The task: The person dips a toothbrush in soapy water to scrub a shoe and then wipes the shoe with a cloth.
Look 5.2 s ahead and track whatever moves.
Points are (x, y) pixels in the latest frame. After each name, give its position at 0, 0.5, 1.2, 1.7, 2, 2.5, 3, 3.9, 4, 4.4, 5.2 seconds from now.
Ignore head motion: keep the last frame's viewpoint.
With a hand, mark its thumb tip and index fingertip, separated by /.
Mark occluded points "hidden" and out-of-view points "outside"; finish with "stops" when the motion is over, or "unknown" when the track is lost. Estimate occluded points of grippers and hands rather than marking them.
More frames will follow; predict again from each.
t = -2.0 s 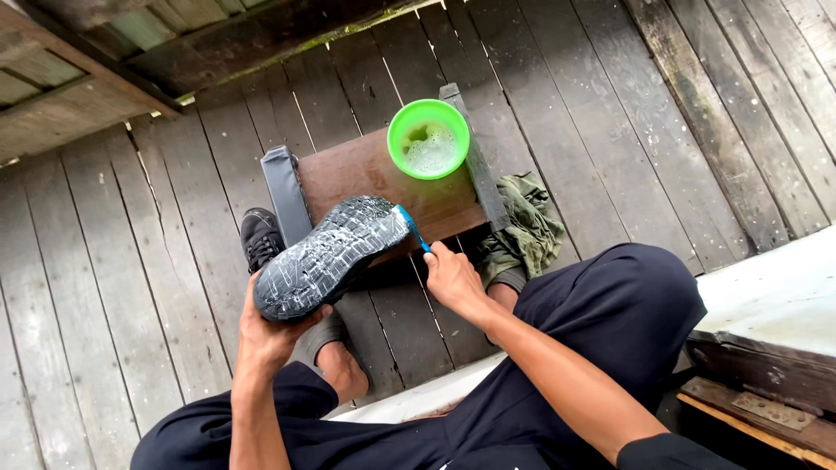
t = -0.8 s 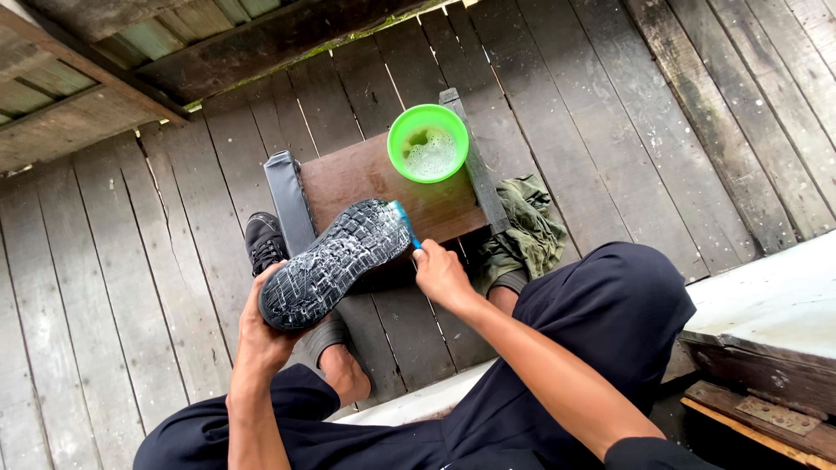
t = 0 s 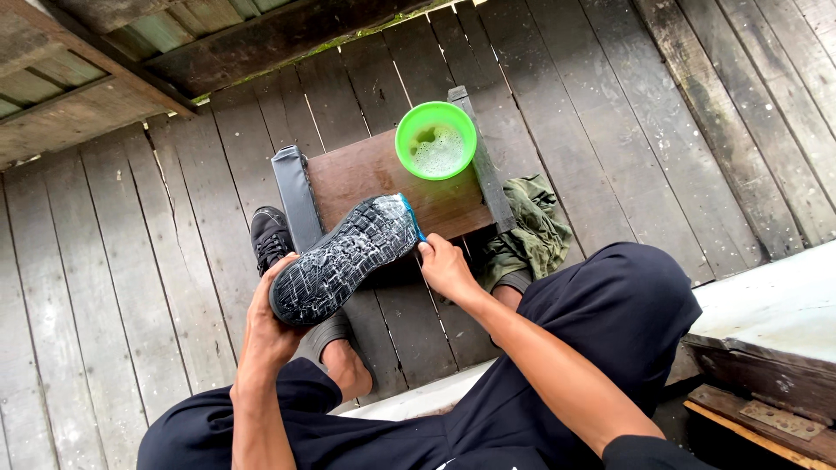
blue toothbrush: (415, 225) (395, 236) (408, 227) (379, 254) (380, 252) (403, 235) (389, 263) (403, 246) (395, 259) (423, 240) (419, 248)
left hand: (320, 319)/(299, 259) (321, 319)/(301, 260) (330, 316)/(302, 256) (337, 315)/(301, 255) (337, 313)/(302, 254) (342, 314)/(301, 255) (339, 311)/(302, 254) (344, 307)/(295, 242) (345, 309)/(296, 244) (348, 313)/(302, 245) (347, 307)/(295, 246)
right hand: (420, 248)/(420, 259) (413, 254)/(414, 264) (415, 255)/(415, 260) (405, 270)/(408, 278) (403, 270)/(406, 276) (414, 264)/(416, 272) (408, 278)/(414, 287) (415, 271)/(422, 281) (414, 279)/(420, 288) (431, 266)/(435, 279) (432, 270)/(437, 284)

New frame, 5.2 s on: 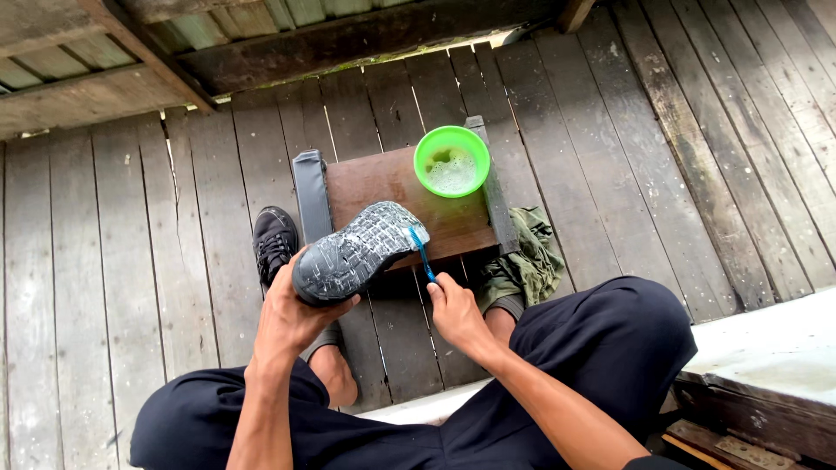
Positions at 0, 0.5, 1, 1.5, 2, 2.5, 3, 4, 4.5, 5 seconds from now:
black sneaker with soapy sole: (355, 253) (357, 251) (353, 252) (356, 254) (361, 254) (360, 254) (362, 251) (363, 254) (366, 254) (374, 270)
blue toothbrush: (425, 258) (432, 247) (420, 254) (424, 256) (431, 249) (403, 267) (414, 254) (392, 278) (409, 268) (398, 288)
left hand: (358, 303)/(314, 240) (357, 305)/(311, 243) (360, 305)/(315, 255) (357, 306)/(311, 249) (361, 307)/(313, 249) (364, 306)/(317, 250) (369, 303)/(320, 254) (370, 302)/(321, 257) (366, 307)/(322, 249) (363, 332)/(334, 264)
right hand: (436, 280)/(438, 295) (438, 272)/(437, 286) (430, 277)/(429, 290) (433, 280)/(433, 293) (433, 278)/(433, 291) (417, 288)/(419, 303) (418, 283)/(419, 295) (407, 299)/(413, 309) (419, 301)/(426, 307) (417, 313)/(419, 320)

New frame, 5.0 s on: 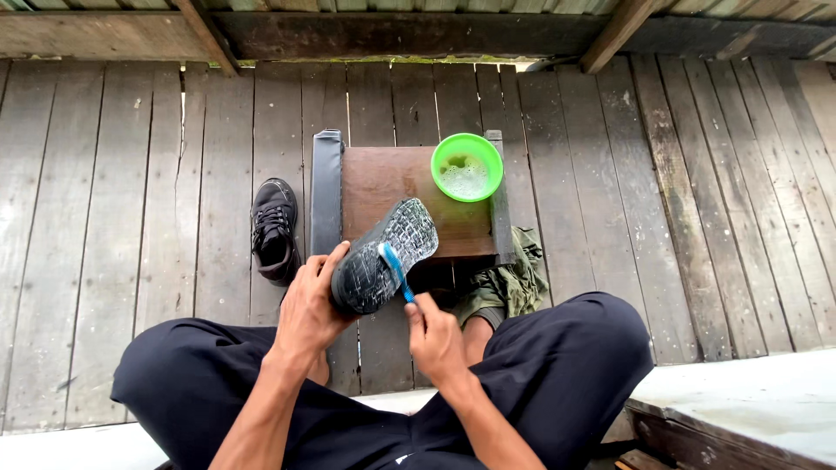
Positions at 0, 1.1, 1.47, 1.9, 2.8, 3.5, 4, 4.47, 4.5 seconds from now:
black sneaker with soapy sole: (383, 256) (363, 255) (359, 254) (361, 255) (363, 258) (363, 254) (372, 255) (369, 236) (367, 236)
blue toothbrush: (401, 278) (429, 257) (420, 257) (387, 269) (387, 272) (415, 260) (406, 267) stops
left hand: (361, 313)/(346, 242) (324, 312)/(327, 233) (322, 310)/(325, 232) (319, 309)/(326, 233) (314, 308)/(329, 231) (315, 304)/(332, 228) (320, 303)/(342, 220) (343, 241)/(333, 212) (347, 240)/(337, 213)
right hand: (415, 305)/(414, 313) (423, 283)/(417, 290) (417, 282)/(413, 291) (405, 287)/(399, 299) (403, 291)/(400, 305) (411, 286)/(410, 305) (408, 290)/(403, 312) (404, 301)/(399, 324) (403, 301)/(397, 325)

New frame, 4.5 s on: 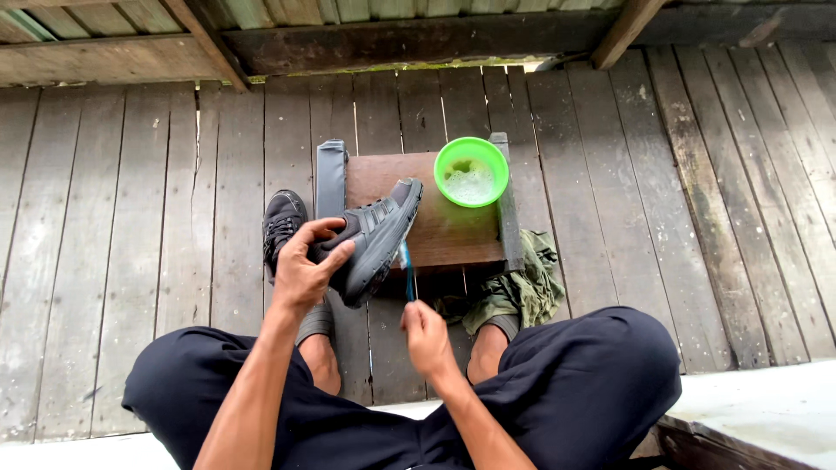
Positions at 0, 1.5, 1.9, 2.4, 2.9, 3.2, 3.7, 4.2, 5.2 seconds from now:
blue toothbrush: (409, 274) (405, 289) (391, 296) (401, 279) (416, 269) (414, 276) (402, 299) (411, 283) (404, 285)
left hand: (350, 245)/(340, 218) (358, 242)/(344, 262) (360, 242)/(345, 262) (356, 239)/(344, 258) (359, 245)/(344, 263) (367, 241)/(349, 261) (369, 245)/(348, 266) (358, 239)/(352, 236) (351, 235)/(349, 242)
right hand: (410, 306)/(405, 330) (415, 314)/(424, 325) (410, 316)/(420, 326) (412, 304)/(424, 314) (419, 301)/(428, 312) (416, 308)/(429, 318) (423, 323)/(429, 324) (431, 310)/(435, 315) (434, 307)/(434, 307)

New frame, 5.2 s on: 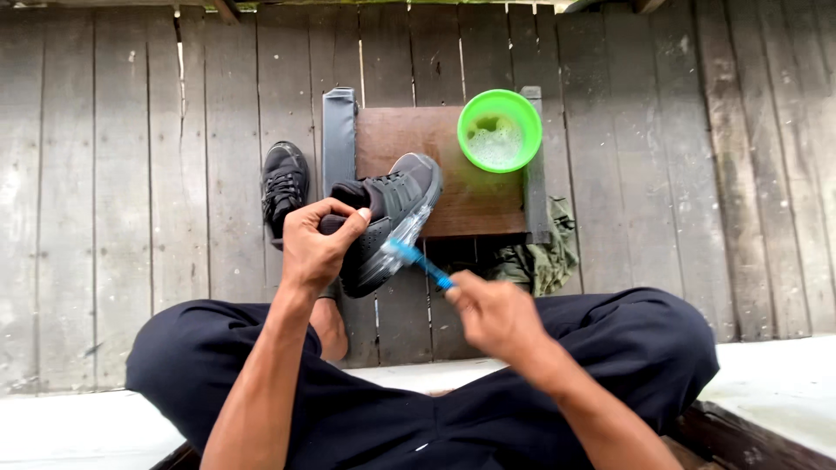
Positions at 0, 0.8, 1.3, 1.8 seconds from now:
blue toothbrush: (425, 265) (422, 275) (443, 249) (417, 281)

